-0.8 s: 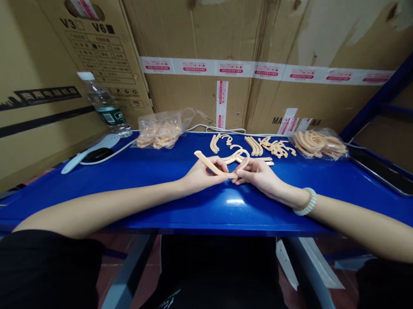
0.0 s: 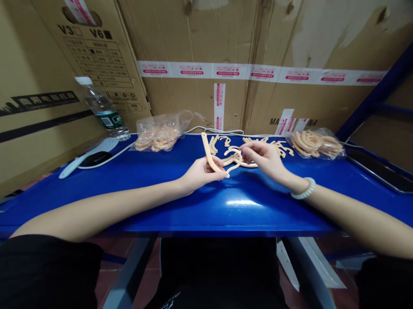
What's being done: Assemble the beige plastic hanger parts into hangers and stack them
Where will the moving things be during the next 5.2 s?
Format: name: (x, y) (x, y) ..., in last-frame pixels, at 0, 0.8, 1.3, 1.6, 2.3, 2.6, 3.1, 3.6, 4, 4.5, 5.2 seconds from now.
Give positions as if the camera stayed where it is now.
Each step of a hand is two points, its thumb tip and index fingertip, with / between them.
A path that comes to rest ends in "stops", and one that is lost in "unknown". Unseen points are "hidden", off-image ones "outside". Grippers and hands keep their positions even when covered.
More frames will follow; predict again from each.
beige plastic hanger arm: (209, 156) (204, 158) (199, 164) (198, 163) (199, 164) (201, 166) (202, 166) (202, 166) (204, 162) (207, 157) (215, 156)
beige plastic hanger hook: (236, 157) (225, 154) (216, 159) (215, 159) (215, 161) (215, 163) (215, 169) (216, 168) (217, 166) (222, 155) (234, 137)
beige plastic hanger arm: (248, 146) (249, 142) (236, 156) (239, 157) (244, 150) (245, 156) (245, 159) (244, 160) (246, 163) (244, 156) (253, 157)
left hand: (228, 176)/(222, 167) (227, 175)/(225, 168) (229, 175)/(223, 170) (229, 175)/(223, 170) (227, 178)/(224, 172) (227, 183)/(224, 178) (226, 185)/(223, 181) (227, 185)/(224, 181) (227, 183)/(223, 178) (230, 176)/(223, 172) (209, 151)/(204, 149)
right hand: (241, 151)/(239, 154) (249, 146)/(247, 147) (249, 146)/(246, 148) (246, 149)/(247, 150) (233, 172)/(234, 163) (233, 177)/(232, 169) (233, 181)/(231, 173) (231, 182)/(231, 174) (228, 184)/(229, 176) (225, 179)/(229, 169) (261, 157)/(260, 155)

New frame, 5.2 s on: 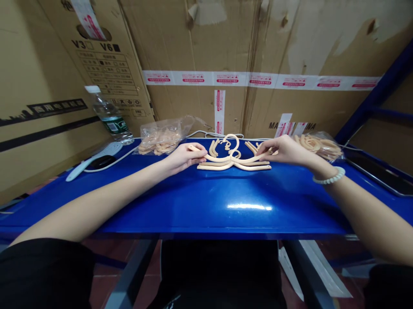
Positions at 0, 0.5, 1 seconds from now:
beige plastic hanger arm: (215, 159) (218, 169) (220, 172)
beige plastic hanger hook: (233, 141) (235, 152) (236, 155)
beige plastic hanger arm: (252, 160) (250, 169) (251, 173)
left hand: (209, 154)/(204, 152) (207, 168)/(204, 164) (210, 174)/(207, 171)
right hand: (259, 160)/(259, 157) (262, 169)/(264, 169) (262, 173)/(257, 166)

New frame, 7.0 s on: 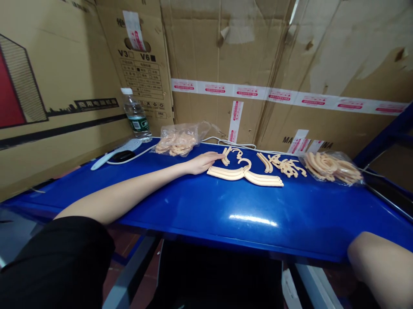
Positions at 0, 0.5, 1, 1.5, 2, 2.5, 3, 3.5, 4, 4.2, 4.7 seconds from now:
beige plastic hanger arm: (223, 157) (217, 155) (214, 145) (228, 160) (227, 162) (221, 174) (217, 175) (217, 178) (217, 181) stops
beige plastic hanger hook: (237, 151) (237, 151) (237, 151) (239, 151) (244, 143) (246, 177) (255, 163) (247, 167) (246, 171) stops
left hand: (214, 161)/(225, 159) (213, 160)/(218, 163) (214, 151)/(218, 153) (232, 175)/(231, 174) (231, 179)/(220, 164) (235, 187)/(227, 178) (233, 185)/(223, 182) (234, 187)/(223, 185) (233, 188)/(224, 189) (234, 190)/(224, 190) (235, 191)/(225, 191)

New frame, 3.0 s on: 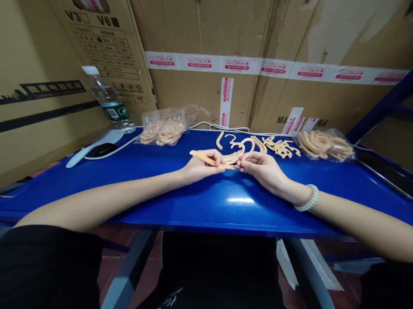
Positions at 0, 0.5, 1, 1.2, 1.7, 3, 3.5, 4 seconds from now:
beige plastic hanger arm: (210, 161) (210, 164) (210, 167) (210, 168) (211, 168) (212, 153) (206, 151) (203, 150)
beige plastic hanger hook: (250, 145) (241, 150) (240, 155) (241, 155) (242, 156) (239, 153) (227, 157) (217, 153)
left hand: (227, 170)/(216, 167) (228, 172)/(217, 171) (227, 173)/(218, 175) (228, 175)/(218, 176) (229, 176)/(219, 177) (230, 174)/(225, 164) (226, 169)/(228, 162) (228, 167)/(221, 160)
right hand: (240, 164)/(241, 160) (237, 165)/(235, 165) (233, 169)/(237, 169) (232, 169)/(239, 169) (233, 170)/(238, 169) (247, 144)/(244, 151) (260, 152)/(256, 155) (269, 125)/(268, 126)

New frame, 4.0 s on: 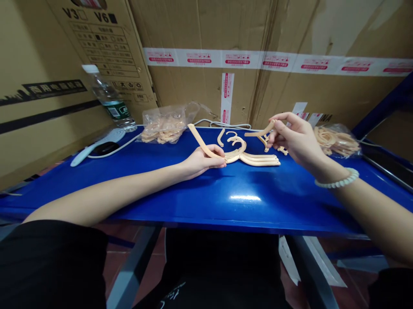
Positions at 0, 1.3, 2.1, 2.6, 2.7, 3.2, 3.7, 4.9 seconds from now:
beige plastic hanger arm: (204, 147) (206, 156) (206, 156) (211, 153) (212, 152) (206, 145) (221, 144) (223, 165)
beige plastic hanger hook: (218, 150) (220, 158) (219, 160) (224, 157) (225, 155) (220, 141) (242, 123) (240, 148)
beige plastic hanger arm: (261, 132) (251, 153) (249, 155) (249, 160) (249, 158) (259, 150) (259, 149) (258, 168)
left hand: (229, 164)/(223, 157) (230, 175)/(227, 170) (231, 179)/(227, 173) (232, 177)/(223, 171) (232, 175)/(224, 169) (230, 161)/(221, 157) (212, 139)/(206, 136) (211, 159)/(202, 159)
right hand: (271, 120)/(270, 122) (236, 170)/(236, 162) (235, 172)/(236, 165) (231, 178)/(234, 173) (231, 176)/(236, 171) (248, 158)/(252, 154) (271, 150)/(275, 149) (275, 168)/(277, 166)

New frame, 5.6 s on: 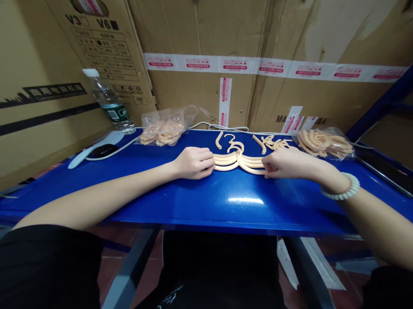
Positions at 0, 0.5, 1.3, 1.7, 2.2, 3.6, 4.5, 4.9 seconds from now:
beige plastic hanger arm: (217, 140) (217, 140) (217, 140) (217, 140) (217, 140) (228, 151) (213, 165) (210, 167)
beige plastic hanger hook: (230, 136) (230, 136) (230, 136) (230, 136) (230, 136) (252, 140) (254, 151) (248, 151)
left hand: (214, 165)/(210, 167) (212, 165)/(212, 163) (216, 163)/(213, 162) (215, 163)/(213, 163) (212, 152)/(215, 154) (228, 152)/(234, 150) (233, 176)/(223, 176) (231, 175)/(221, 178)
right hand: (268, 173)/(273, 174) (264, 174)/(275, 178) (266, 173)/(277, 179) (267, 176)/(276, 182) (263, 154)/(264, 154) (255, 130)/(252, 131) (243, 166)/(246, 162) (240, 168)/(240, 169)

